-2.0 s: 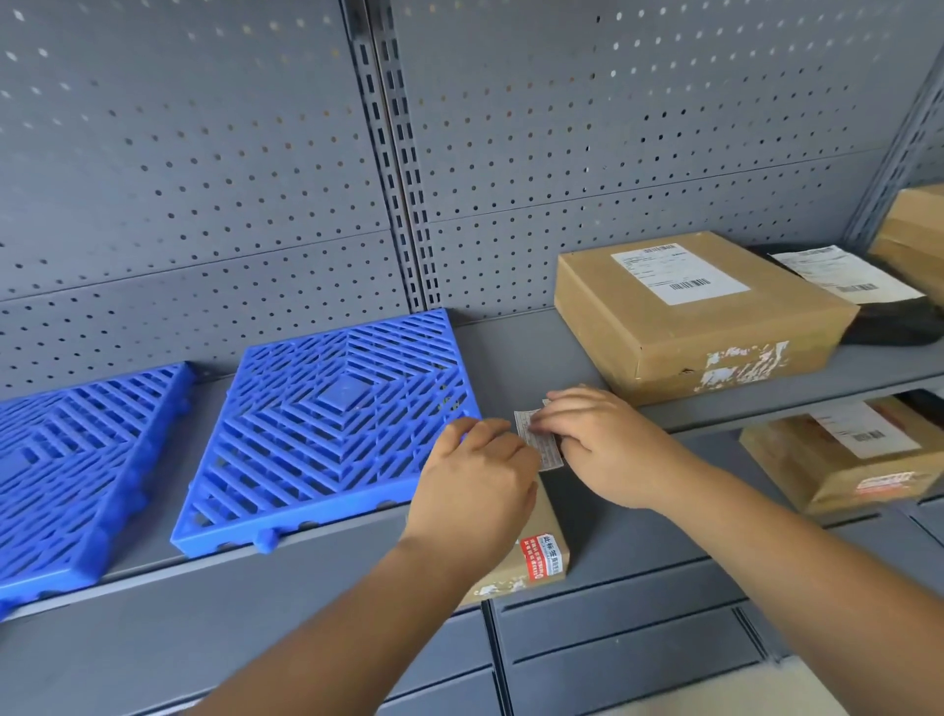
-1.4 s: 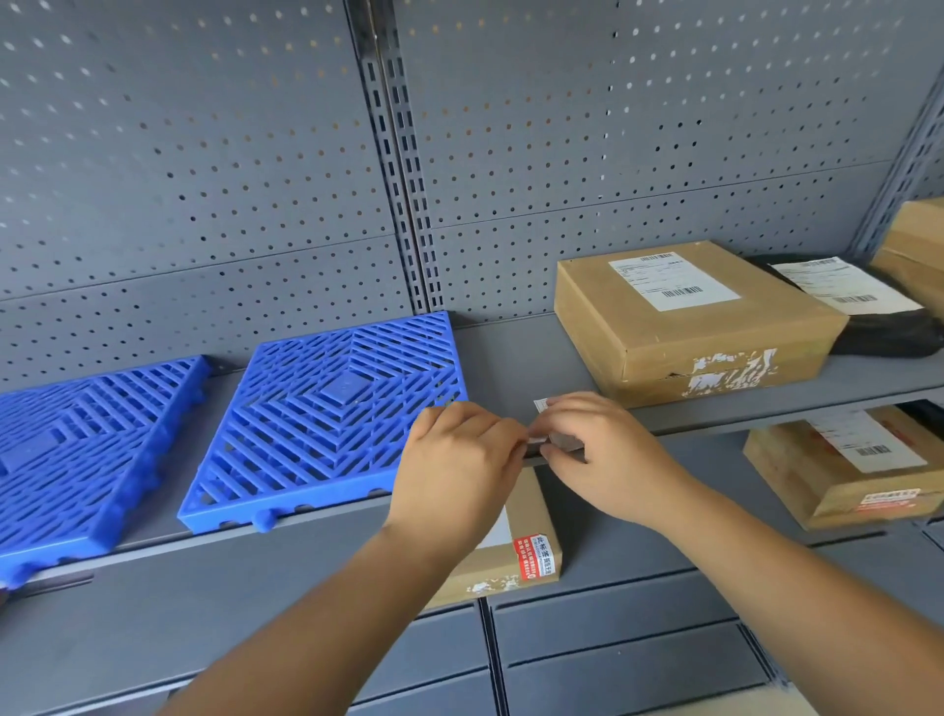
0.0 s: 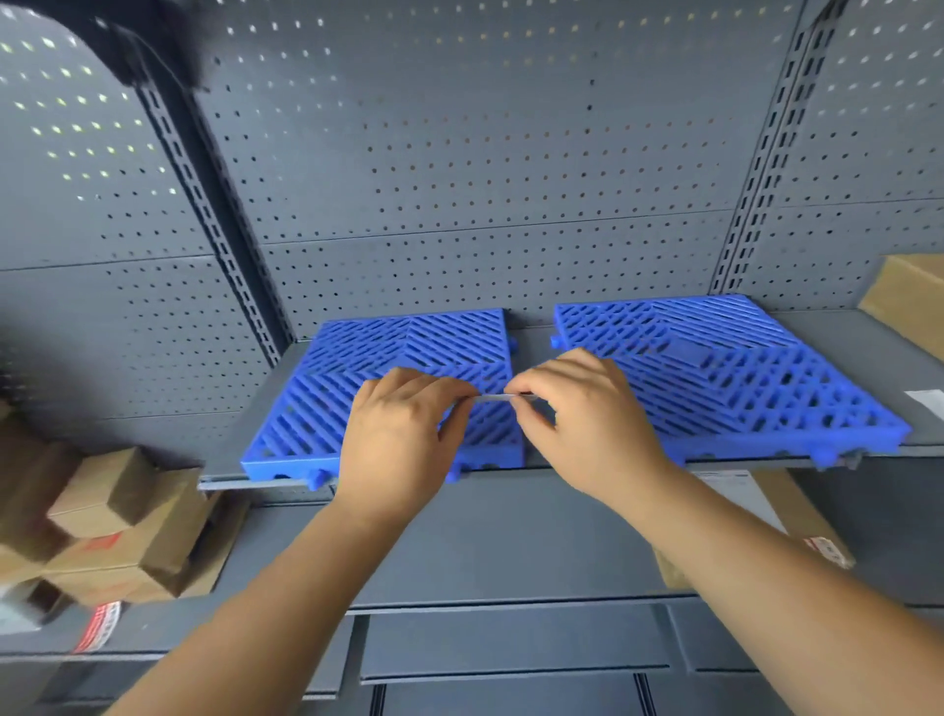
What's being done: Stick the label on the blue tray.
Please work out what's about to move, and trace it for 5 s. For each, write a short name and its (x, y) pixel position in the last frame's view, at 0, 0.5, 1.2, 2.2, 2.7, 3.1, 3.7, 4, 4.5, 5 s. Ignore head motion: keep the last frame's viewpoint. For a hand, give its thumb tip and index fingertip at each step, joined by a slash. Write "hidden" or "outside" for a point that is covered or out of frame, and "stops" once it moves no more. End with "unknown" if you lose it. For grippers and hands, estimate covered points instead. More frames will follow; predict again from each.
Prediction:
small white paper label: (494, 397) (390, 416) (376, 440) (394, 438) stops
small white paper label: (929, 402) (929, 402) (929, 402) (929, 402) (929, 402) (940, 407) outside outside outside (925, 402)
left hand: (462, 398)/(462, 398) (348, 420)/(360, 413) (343, 456)/(347, 448) (414, 419)/(411, 393) (632, 400)/(628, 370) (845, 417)/(830, 385) outside outside outside (906, 400)/(913, 396)
right hand: (519, 398)/(519, 403) (420, 415)/(417, 424) (404, 451)/(401, 454) (509, 411)/(512, 390) (719, 398)/(712, 376) (935, 398)/(908, 384) outside outside outside outside

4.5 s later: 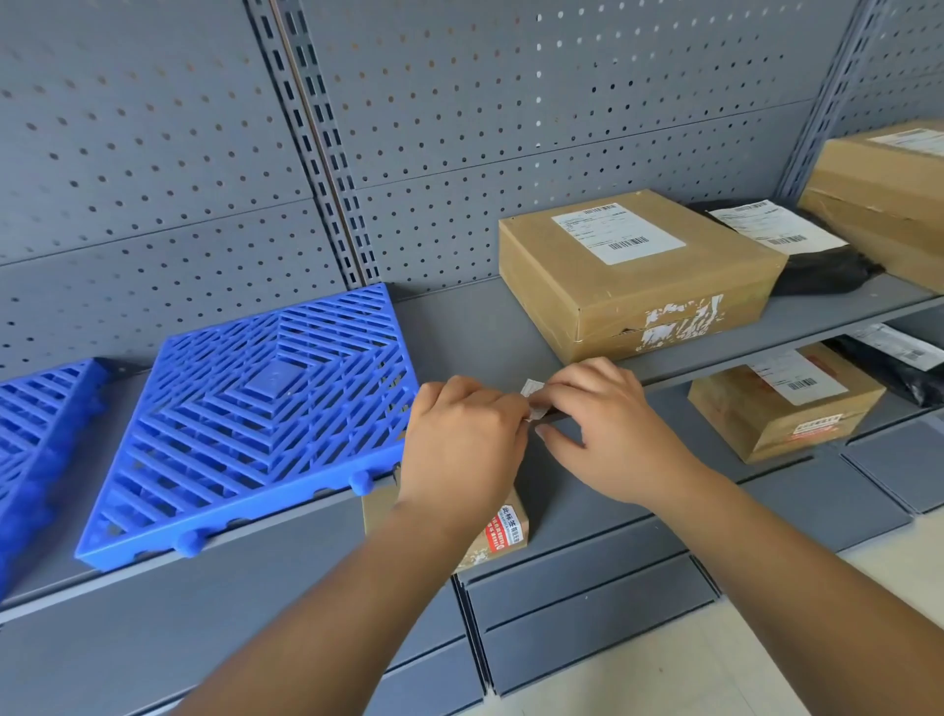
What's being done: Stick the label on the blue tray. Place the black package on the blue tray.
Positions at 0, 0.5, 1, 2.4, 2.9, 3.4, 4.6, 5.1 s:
small white paper label: (534, 397) (449, 399) (310, 422) (284, 469) (271, 467) stops
left hand: (511, 419)/(513, 428) (402, 411)/(406, 406) (232, 447)/(246, 436) (225, 507)/(231, 482) (228, 534)/(213, 493) (306, 590)/(263, 508) outside (928, 298)/(884, 241)
right hand: (545, 428)/(533, 413) (470, 394)/(462, 392) (331, 418)/(321, 427) (295, 466)/(290, 444) (334, 468)/(328, 436) (413, 546)/(424, 475) outside outside

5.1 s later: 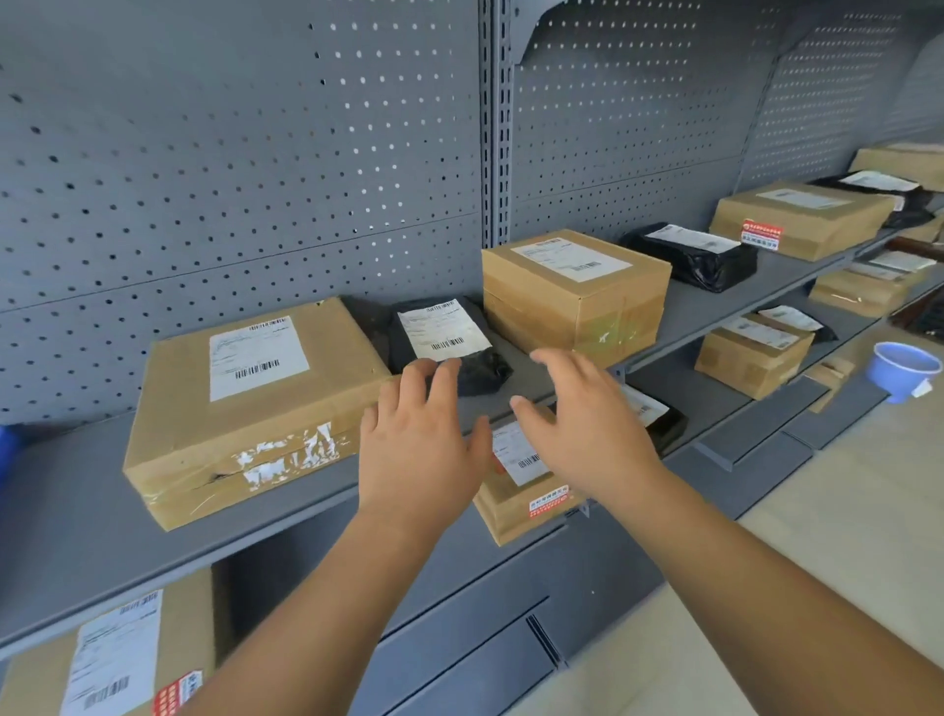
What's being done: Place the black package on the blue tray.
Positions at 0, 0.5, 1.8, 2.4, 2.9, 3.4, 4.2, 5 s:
crumpled black package with white label: (447, 344) (447, 344) (464, 307) (458, 275) (229, 402) hidden outside outside
left hand: (479, 417)/(447, 363) (449, 344)/(420, 323) (449, 313)/(420, 296) (435, 313)/(421, 286) (186, 477)/(181, 432) unknown
right hand: (517, 396)/(534, 351) (483, 336)/(487, 314) (491, 314)/(498, 289) (496, 309)/(497, 266) (322, 404)/(297, 374) outside outside outside

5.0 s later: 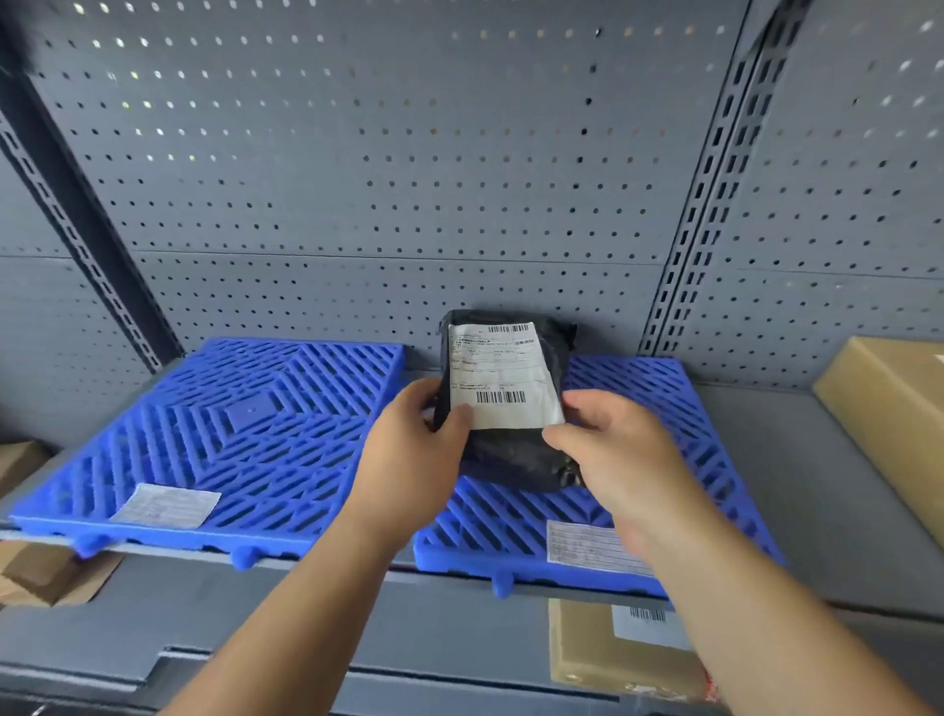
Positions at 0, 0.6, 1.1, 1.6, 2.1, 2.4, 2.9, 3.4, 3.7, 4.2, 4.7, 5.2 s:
left hand: (458, 403)/(463, 386) (468, 418)/(481, 416) (473, 401)/(456, 353) (742, 505)/(722, 422) unknown
right hand: (546, 435)/(558, 411) (547, 447)/(559, 400) (564, 427)/(581, 380) (837, 547)/(871, 479) unknown

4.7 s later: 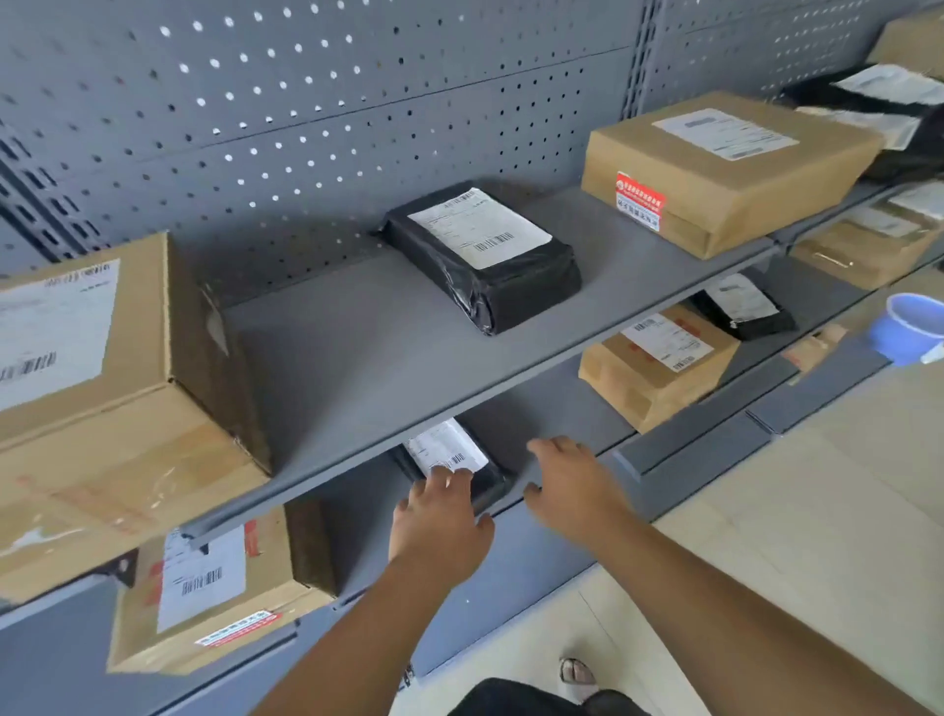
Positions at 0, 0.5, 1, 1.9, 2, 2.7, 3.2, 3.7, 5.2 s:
rectangular black package with white label: (448, 458) (448, 458) (443, 457) (471, 486) (477, 489) (429, 689) hidden hidden hidden
left hand: (482, 508)/(466, 473) (452, 507)/(423, 493) (439, 485)/(432, 492) (451, 516)/(445, 514) (459, 522)/(451, 520) outside unknown
right hand: (530, 480)/(533, 448) (507, 468)/(508, 448) (482, 461)/(485, 444) (514, 489)/(503, 496) (521, 494)/(508, 497) (500, 669)/(486, 691) unknown

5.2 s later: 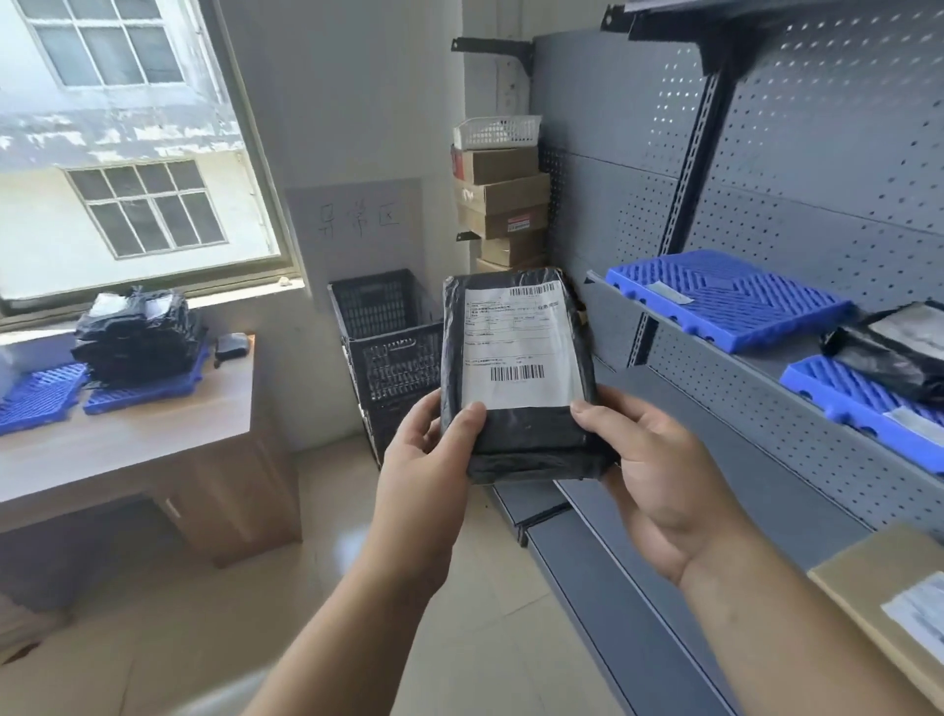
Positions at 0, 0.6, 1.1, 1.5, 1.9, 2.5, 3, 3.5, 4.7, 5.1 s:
rectangular black package with white label: (519, 372) (747, 266) (923, 251) outside outside outside outside outside hidden hidden
left hand: (481, 409)/(478, 386) (706, 281)/(707, 268) (866, 264)/(878, 256) outside outside outside outside outside unknown
right hand: (575, 405)/(553, 386) (784, 303)/(773, 280) outside outside outside outside outside outside unknown

